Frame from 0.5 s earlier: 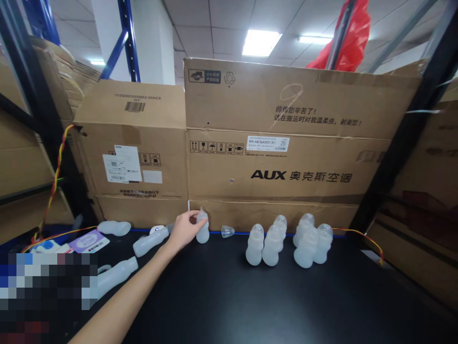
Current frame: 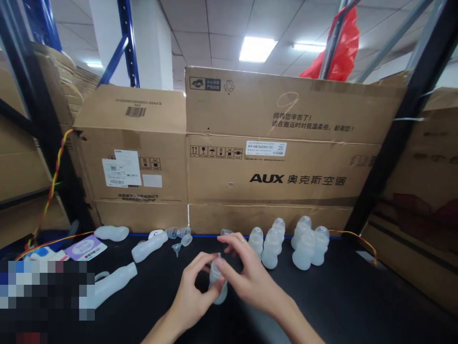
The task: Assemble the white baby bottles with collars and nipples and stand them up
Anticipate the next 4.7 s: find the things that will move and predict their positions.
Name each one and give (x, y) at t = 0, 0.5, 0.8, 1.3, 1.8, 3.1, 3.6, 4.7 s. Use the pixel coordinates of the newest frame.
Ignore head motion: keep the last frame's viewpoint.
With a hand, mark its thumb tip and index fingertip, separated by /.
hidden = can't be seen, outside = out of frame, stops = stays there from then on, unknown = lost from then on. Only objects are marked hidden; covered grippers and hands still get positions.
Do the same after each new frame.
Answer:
white baby bottle body: (218, 285) (213, 278) (208, 284) (203, 291) (217, 283) (198, 261) (194, 261) (181, 258)
clear bottle collar: (218, 264) (224, 264) (225, 267) (222, 278) (230, 280) (206, 247) (210, 258) (198, 258)
clear bottle nipple: hidden hidden (233, 264) (231, 275) hidden (210, 239) (217, 257) (207, 258)
clear dome cap: (226, 233) (226, 233) (226, 233) (226, 233) (226, 233) (219, 240) (215, 245) (220, 259)
left hand: (220, 277)/(222, 260) (226, 294)/(219, 270) (219, 282)/(221, 288) (218, 287)/(222, 294) (213, 284)/(225, 271) (201, 271)/(204, 262) (193, 267)/(195, 252) (184, 264)/(184, 249)
right hand: (220, 261)/(217, 240) (229, 261)/(220, 259) (232, 263)/(221, 262) (224, 284)/(220, 260) (226, 259)/(229, 282) (223, 253)/(219, 239) (217, 269)/(222, 245) (219, 266)/(216, 251)

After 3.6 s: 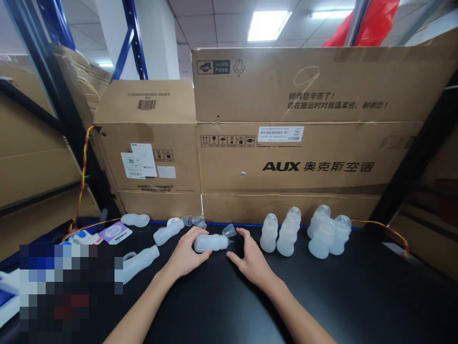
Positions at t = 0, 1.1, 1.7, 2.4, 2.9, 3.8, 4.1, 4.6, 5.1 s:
white baby bottle body: (210, 244) (198, 240) (205, 251) (269, 250) (268, 256) (274, 250) stops
clear bottle collar: (225, 242) (214, 241) (224, 249) (278, 233) (270, 239) (276, 237) stops
clear bottle nipple: (231, 242) (221, 242) (231, 249) hidden hidden hidden hidden hidden hidden
clear dome cap: (229, 230) (234, 243) (232, 250) (281, 228) (271, 233) (277, 231) stops
clear bottle collar: (201, 226) (201, 226) (201, 226) (201, 226) (201, 226) (196, 230) (225, 243) (234, 257) (234, 257)
clear bottle nipple: (193, 233) (193, 233) (193, 233) (193, 233) (193, 233) (190, 236) (219, 252) (224, 250) (229, 259)
left hand: (209, 249)/(210, 237) (200, 246)/(200, 233) (212, 248)/(213, 252) (199, 241)/(202, 235) (197, 240)/(201, 231) (202, 232)/(201, 234) (227, 250)/(227, 252) (225, 246)/(229, 239) (230, 265)/(236, 240)
right hand: (232, 252)/(236, 231) (233, 250)/(230, 236) (228, 247)/(223, 240) (276, 232)/(278, 220) (270, 236)/(273, 226) (245, 268)/(237, 252) (238, 270)/(233, 242) (237, 265)/(234, 251) (236, 266)/(233, 251)

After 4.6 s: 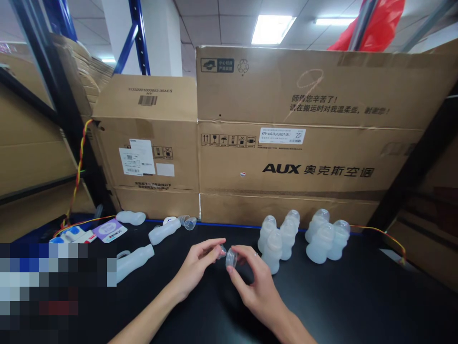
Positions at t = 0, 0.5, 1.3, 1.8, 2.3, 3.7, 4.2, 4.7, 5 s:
white baby bottle body: (164, 231) (164, 231) (164, 231) (171, 224) (186, 227) hidden hidden (214, 270) (226, 269)
clear bottle collar: (231, 259) (231, 260) (225, 268) (216, 270) (225, 266) hidden hidden (233, 263) (242, 271)
clear bottle nipple: (221, 252) (226, 262) (229, 268) (225, 267) (236, 262) hidden hidden (241, 260) (250, 272)
left hand: (222, 247)/(227, 241) (227, 267)/(233, 242) (223, 261)/(227, 233) (175, 231)/(174, 220) (191, 229)/(189, 217) unknown
right hand: (233, 268)/(231, 253) (232, 269)/(230, 253) (224, 278)/(223, 258) (217, 284)/(218, 267) (231, 256)/(229, 264) unknown

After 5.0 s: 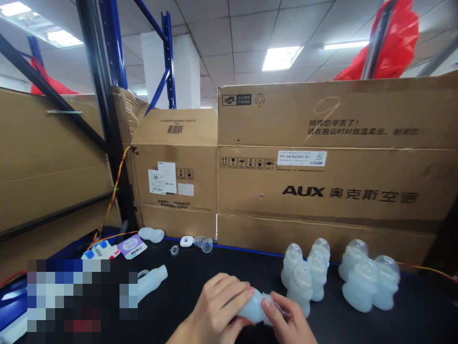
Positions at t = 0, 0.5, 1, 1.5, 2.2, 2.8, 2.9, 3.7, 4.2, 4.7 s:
white baby bottle body: (250, 305) (251, 274) (277, 312) (265, 311) (266, 313) (264, 303) (263, 305) (266, 287) stops
white baby bottle body: (147, 284) (147, 284) (147, 284) (147, 284) (147, 284) (147, 284) (147, 284) (167, 278) (263, 254) (263, 254)
clear bottle collar: (267, 309) (274, 289) (275, 281) (253, 295) (249, 298) (271, 284) (268, 284) (268, 275) stops
clear bottle nipple: (279, 312) (285, 297) (274, 271) (247, 285) (244, 293) hidden hidden hidden hidden hidden
clear dome cap: (207, 246) (207, 246) (208, 261) (224, 274) (245, 294) (272, 277) (270, 276) (269, 268) stops
left hand: (251, 318)/(257, 294) (229, 275)/(227, 247) (212, 263)/(211, 253) (227, 260)/(225, 247) (261, 314)/(255, 291) (194, 253)/(192, 244) (185, 252)/(180, 240) (206, 265)/(210, 264) (199, 249)/(201, 248) (171, 245)/(167, 252)
right hand: (262, 299)/(268, 316) (265, 295)/(267, 284) (272, 293)/(271, 279) (254, 312)/(252, 295) (249, 326)/(262, 271) (263, 296)/(267, 278) (261, 297)/(265, 280) (273, 301)/(278, 273) (269, 319)/(261, 300) (269, 318)/(259, 299)

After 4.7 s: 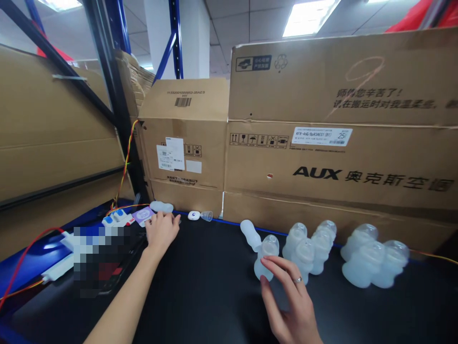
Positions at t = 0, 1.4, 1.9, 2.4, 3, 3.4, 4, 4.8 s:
clear bottle collar: hidden (230, 278) (242, 271) (256, 271) (262, 290) (267, 289) (266, 289) (272, 265)
clear bottle nipple: hidden (244, 288) (247, 282) (250, 268) (254, 280) (258, 283) (253, 279) (273, 269)
left hand: (179, 217)/(176, 222) (223, 231)/(236, 244) (229, 240)/(239, 248) (251, 284)/(260, 263) (264, 312)/(270, 283) (270, 312)/(275, 286) (242, 249)/(246, 231) (246, 250)/(251, 237)
right hand: (269, 281)/(261, 264) (248, 283)/(248, 289) (242, 277)/(247, 283) (256, 276)/(266, 275) (256, 282)/(260, 270) (253, 284)/(254, 264) (254, 281)/(247, 264) (273, 273)/(264, 252)

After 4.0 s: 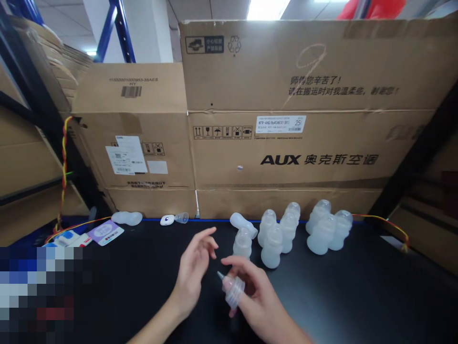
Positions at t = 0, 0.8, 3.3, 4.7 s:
white baby bottle body: (242, 224) (223, 239) (217, 298) (218, 285)
clear bottle collar: (235, 291) (238, 265) (231, 279) (219, 266)
clear bottle nipple: (225, 281) (243, 266) (237, 269) (217, 259)
clear dome cap: (182, 218) (182, 218) (182, 218) (216, 258)
left hand: (212, 253)/(217, 232) (222, 249)/(227, 234) (188, 233)/(184, 218) (217, 275)/(223, 257)
right hand: (226, 283)/(219, 266) (244, 269)/(235, 250) (231, 291)/(232, 264) (224, 281)/(218, 263)

